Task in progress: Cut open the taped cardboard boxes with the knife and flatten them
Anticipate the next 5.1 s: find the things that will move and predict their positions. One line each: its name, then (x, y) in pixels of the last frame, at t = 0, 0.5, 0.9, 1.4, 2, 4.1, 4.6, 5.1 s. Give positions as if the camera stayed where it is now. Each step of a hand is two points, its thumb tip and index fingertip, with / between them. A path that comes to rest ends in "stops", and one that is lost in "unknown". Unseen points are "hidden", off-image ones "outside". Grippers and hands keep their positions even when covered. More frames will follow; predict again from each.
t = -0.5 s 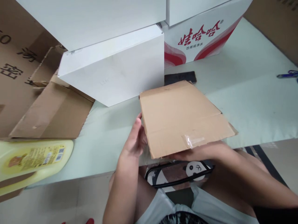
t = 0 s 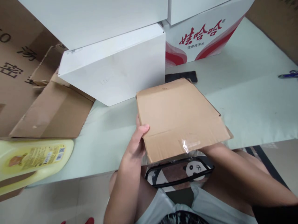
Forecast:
brown cardboard box with clear tape: (174, 114) (167, 110) (153, 101) (153, 110) (164, 112) (247, 37) stops
brown cardboard box: (54, 111) (54, 111) (54, 111) (54, 111) (54, 111) (3, 141) (32, 143) (148, 135)

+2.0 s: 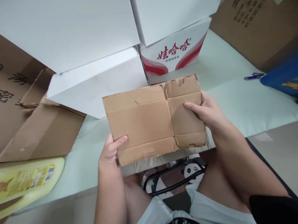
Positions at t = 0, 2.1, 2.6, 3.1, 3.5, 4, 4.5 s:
brown cardboard box with clear tape: (154, 119) (213, 50) stops
brown cardboard box: (44, 132) outside (19, 166) (125, 145) (140, 143) (143, 162) (141, 161)
right hand: (182, 104)/(183, 95) (11, 156)/(20, 160) (48, 151)/(56, 156) (144, 138)/(149, 150) (170, 147)/(172, 156) (160, 161)/(157, 167) (152, 156)/(152, 158)

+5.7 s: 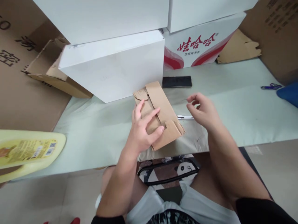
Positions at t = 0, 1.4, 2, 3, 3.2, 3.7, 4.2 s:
brown cardboard box: (159, 115) (165, 121) (154, 117) (155, 119) (164, 119) (178, 120) (175, 113)
silver utility knife: (187, 118) (189, 113) (186, 111) hidden hidden hidden hidden
left hand: (163, 127)/(159, 110) (174, 136)/(171, 118) (140, 118)/(149, 114) (140, 138)/(140, 115) (141, 133)/(137, 114) (151, 118)/(152, 115) (130, 114)/(133, 103)
right hand: (185, 108)/(183, 106) (176, 111)/(176, 107) (178, 109)/(178, 106) (175, 143)/(166, 136) (182, 135)/(181, 141) (204, 124)/(191, 126) (208, 109)/(220, 115)

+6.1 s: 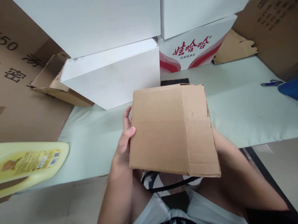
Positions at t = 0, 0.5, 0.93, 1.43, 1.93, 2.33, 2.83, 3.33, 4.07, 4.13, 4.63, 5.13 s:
brown cardboard box: (172, 131) (176, 133) (169, 131) (147, 107) (160, 116) (164, 123) (152, 127) (146, 123) (136, 98) (141, 98) (148, 87) (153, 87)
left hand: (134, 125)/(132, 108) (140, 129)/(135, 109) (133, 128)/(126, 108) (118, 119)/(116, 110) (131, 122)/(111, 107) (135, 128)/(126, 117) unknown

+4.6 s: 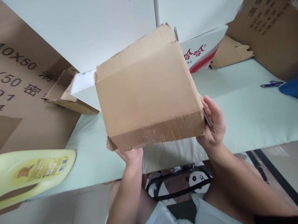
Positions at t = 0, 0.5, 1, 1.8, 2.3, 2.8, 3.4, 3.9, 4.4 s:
brown cardboard box: (149, 93) (154, 93) (157, 101) (205, 75) (235, 59) stops
brown cardboard box: (65, 95) (65, 95) (65, 95) (65, 95) (65, 95) (65, 95) (61, 110) (124, 147) (145, 141)
right hand: (195, 120)/(196, 96) (200, 127)/(187, 115) (183, 120)/(181, 112) unknown

